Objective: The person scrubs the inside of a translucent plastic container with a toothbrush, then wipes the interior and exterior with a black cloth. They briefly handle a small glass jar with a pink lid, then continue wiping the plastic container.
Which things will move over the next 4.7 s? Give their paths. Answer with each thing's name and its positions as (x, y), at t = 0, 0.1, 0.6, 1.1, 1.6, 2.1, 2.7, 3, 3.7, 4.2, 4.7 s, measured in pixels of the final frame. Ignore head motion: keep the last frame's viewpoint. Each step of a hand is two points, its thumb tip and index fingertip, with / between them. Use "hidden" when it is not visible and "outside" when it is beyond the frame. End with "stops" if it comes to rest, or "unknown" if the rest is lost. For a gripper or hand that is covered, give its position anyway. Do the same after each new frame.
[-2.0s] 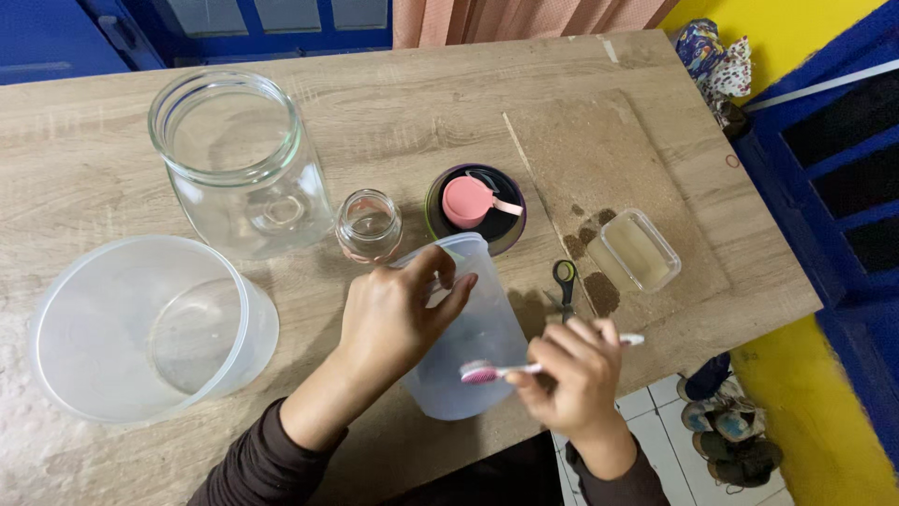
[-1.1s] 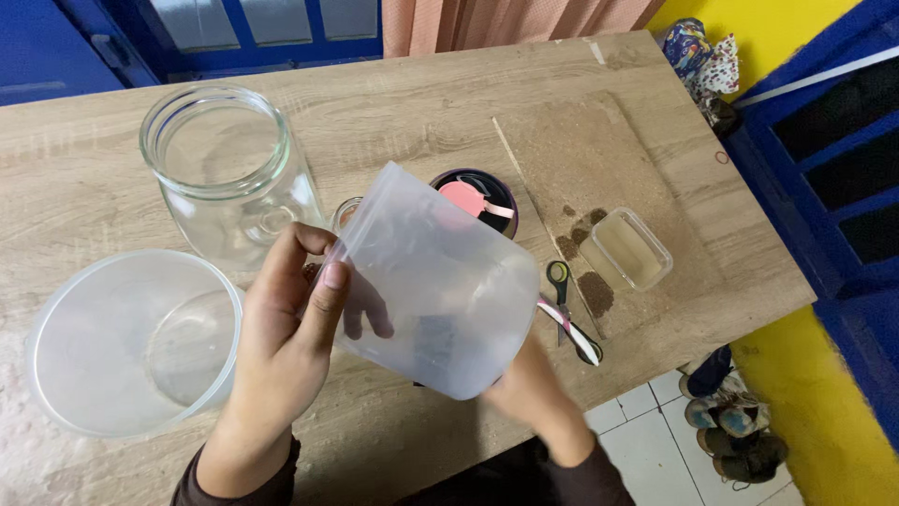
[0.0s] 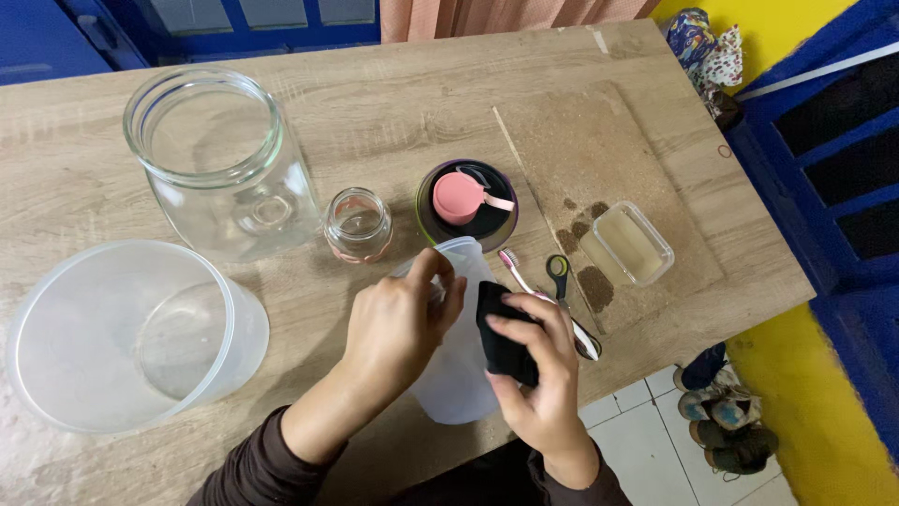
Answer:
smaller translucent plastic container: (452, 335) (451, 332) (458, 334) (453, 317) (460, 331) (473, 354) (454, 355) (455, 375) (412, 380) (406, 401) (420, 402)
black cloth: (506, 333) (497, 338) (521, 327) (490, 367) (505, 426) (563, 347) (502, 413) (529, 364) (433, 447) (480, 367) (506, 383)
left hand: (461, 280)/(442, 276) (458, 281)/(438, 277) (467, 292)/(447, 285) (471, 283)/(449, 275) (456, 273)/(438, 267) (481, 309)/(466, 295) (468, 298)/(450, 291) (449, 322)/(432, 311) (377, 341)/(369, 338) (339, 355)/(326, 343) (404, 460)/(370, 335)
right hand: (490, 356)/(493, 315) (487, 359)/(485, 329) (526, 346)/(506, 300) (493, 390)/(483, 345) (507, 448)/(484, 415) (552, 345)/(551, 313) (507, 443)/(478, 401) (512, 371)/(503, 347) (422, 462)/(393, 427) (466, 370)/(461, 354) (487, 381)/(483, 361)

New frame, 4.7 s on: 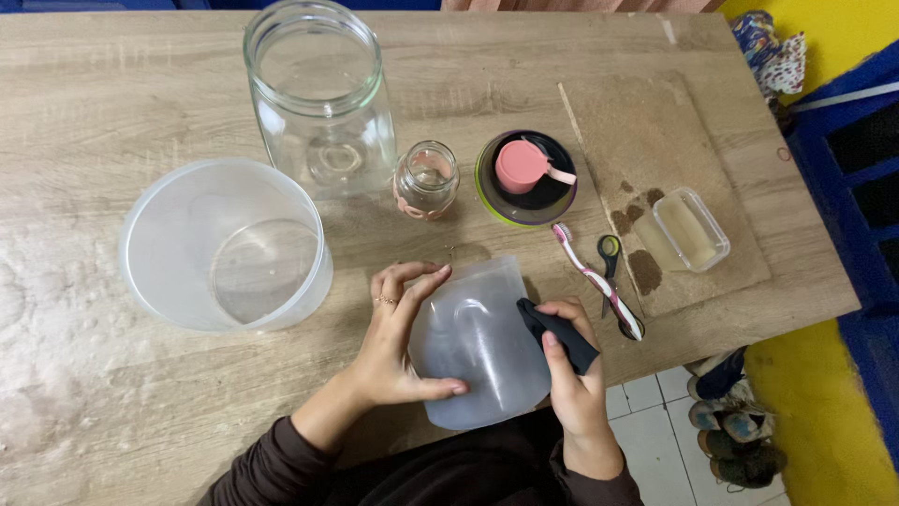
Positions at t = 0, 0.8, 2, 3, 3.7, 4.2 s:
smaller translucent plastic container: (480, 342) (475, 344) (476, 292) (487, 318) stops
black cloth: (560, 335) (546, 361) (487, 380) (551, 304) (557, 317) (561, 317)
left hand: (465, 391)/(444, 274) (456, 388)/(436, 302) (440, 320)/(434, 328) (454, 360)/(430, 315) (474, 392)/(431, 309) (466, 377)/(442, 327)
right hand: (543, 332)/(539, 314) (531, 352)/(532, 327) (469, 390)/(460, 341) (548, 306)/(548, 276) (556, 320)/(558, 287) (556, 315)/(559, 289)

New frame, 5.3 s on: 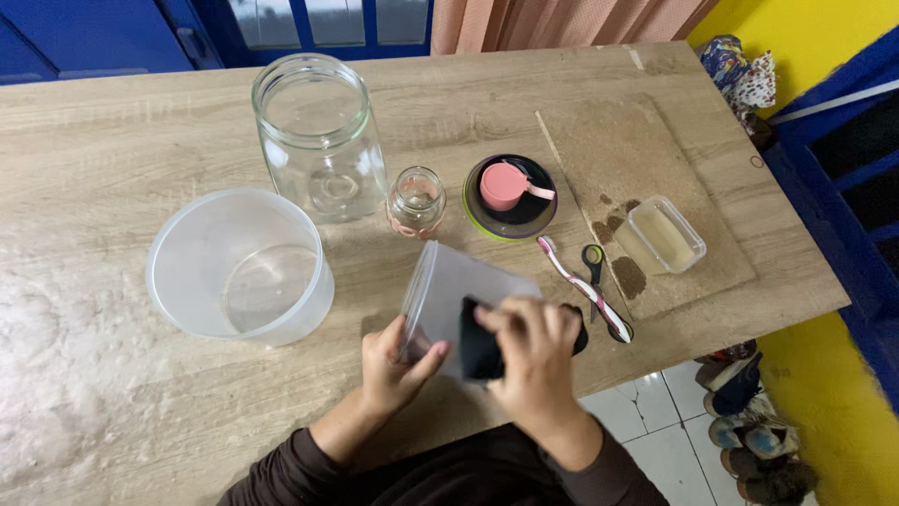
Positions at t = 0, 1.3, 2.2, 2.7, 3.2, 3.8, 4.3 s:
smaller translucent plastic container: (466, 306) (470, 318) (469, 302) (468, 314) (464, 313) (467, 312) (481, 330)
black cloth: (494, 339) (581, 268) (480, 323) (505, 278) (514, 304) (552, 323) (571, 321)
left hand: (444, 345)/(424, 344) (442, 339)/(425, 331) (440, 325)/(431, 325) (420, 325)/(425, 337) (413, 323)/(422, 338) (431, 320)/(420, 300) (498, 391)/(462, 379)
right hand: (487, 352)/(483, 313) (553, 268)/(550, 248) (461, 377)/(448, 321) (500, 287)/(500, 256) (522, 333)/(521, 295) (555, 347)/(547, 299) (564, 342)/(571, 294)

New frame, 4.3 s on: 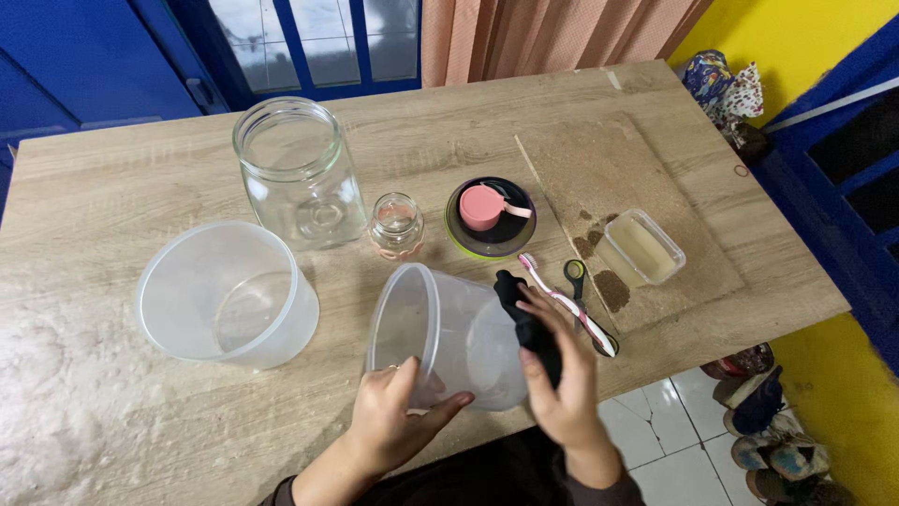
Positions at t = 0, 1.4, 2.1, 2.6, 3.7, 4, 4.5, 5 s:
smaller translucent plastic container: (447, 340) (418, 314) (425, 317) (425, 316) (430, 309) (430, 328) (427, 308) (427, 329)
black cloth: (528, 326) (469, 333) (493, 312) (490, 301) (469, 353) (508, 306) (465, 367) (565, 345)
left hand: (465, 400)/(428, 389) (424, 323)/(409, 335) (432, 328)/(413, 339) (426, 314)/(409, 326) (430, 307)/(411, 325) (452, 343)/(429, 357) (438, 313)/(420, 326) (446, 364)/(425, 330)
right hand: (521, 347)/(527, 300) (455, 374)/(466, 327) (489, 344)/(483, 292) (484, 315)/(484, 283) (464, 375)/(447, 351) (502, 319)/(500, 285) (463, 394)/(455, 363) (556, 341)/(571, 303)

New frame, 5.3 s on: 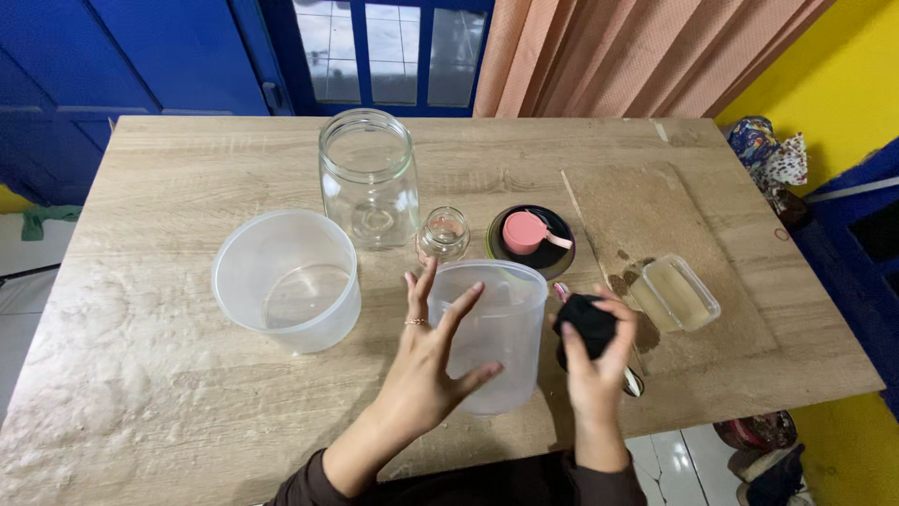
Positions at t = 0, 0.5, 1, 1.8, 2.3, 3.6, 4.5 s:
smaller translucent plastic container: (486, 335) (486, 323) (482, 321) (495, 307) (472, 307) (521, 349) (494, 321)
black cloth: (586, 327) (519, 361) (552, 320) (553, 332) (546, 345) hidden (641, 371)
left hand: (498, 375)/(477, 290) (507, 343)/(459, 265) (455, 309)/(453, 271) (524, 329)/(488, 289) (478, 378)/(464, 369) (510, 424)/(556, 336) (474, 388)/(444, 270)
right hand: (564, 324)/(595, 301) (520, 369)/(528, 338) (550, 309)/(555, 289) (544, 337)/(558, 314) (549, 334)/(548, 315) (495, 365)/(483, 329) (673, 361)/(656, 338)

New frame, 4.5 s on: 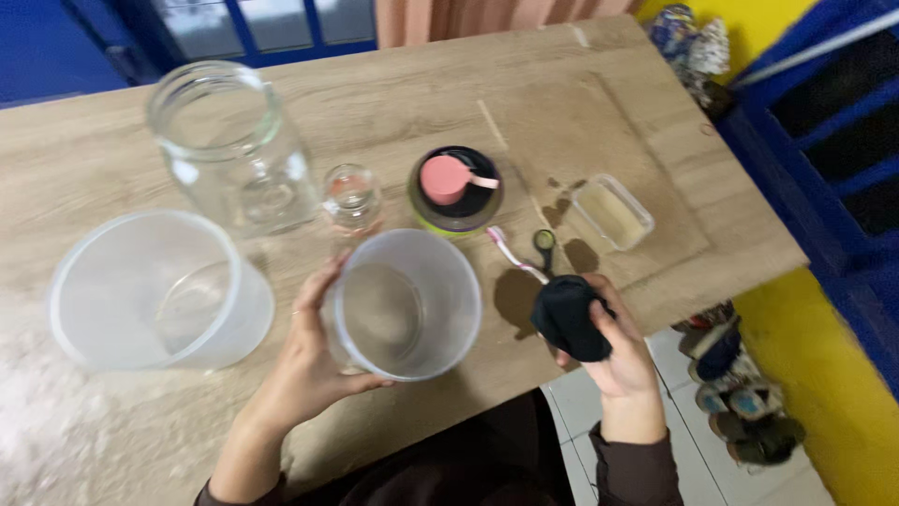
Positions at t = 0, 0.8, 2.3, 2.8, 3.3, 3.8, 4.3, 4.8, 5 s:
smaller translucent plastic container: (403, 305) (464, 294) (458, 302) (455, 305) (444, 315) (441, 315) (436, 323) (440, 338) (438, 340)
black cloth: (570, 318) (645, 226) (669, 214) (653, 225) (483, 332) (483, 333) (462, 351) (455, 365) (480, 361)
left hand: (396, 381)/(330, 262) (457, 370)/(437, 253) (447, 379)/(427, 263) (443, 383)/(424, 266) (437, 385)/(461, 300) (420, 386)/(470, 311) (410, 396)/(443, 314) (407, 408)/(453, 332) (410, 414)/(457, 349)
right hand: (598, 303)/(582, 280) (642, 236)/(647, 213) (662, 209)/(680, 196) (675, 218)/(663, 212) (502, 348)/(478, 325) (488, 335)/(469, 319) (479, 360)/(456, 356) (432, 380)/(419, 343) (484, 370)/(462, 355)

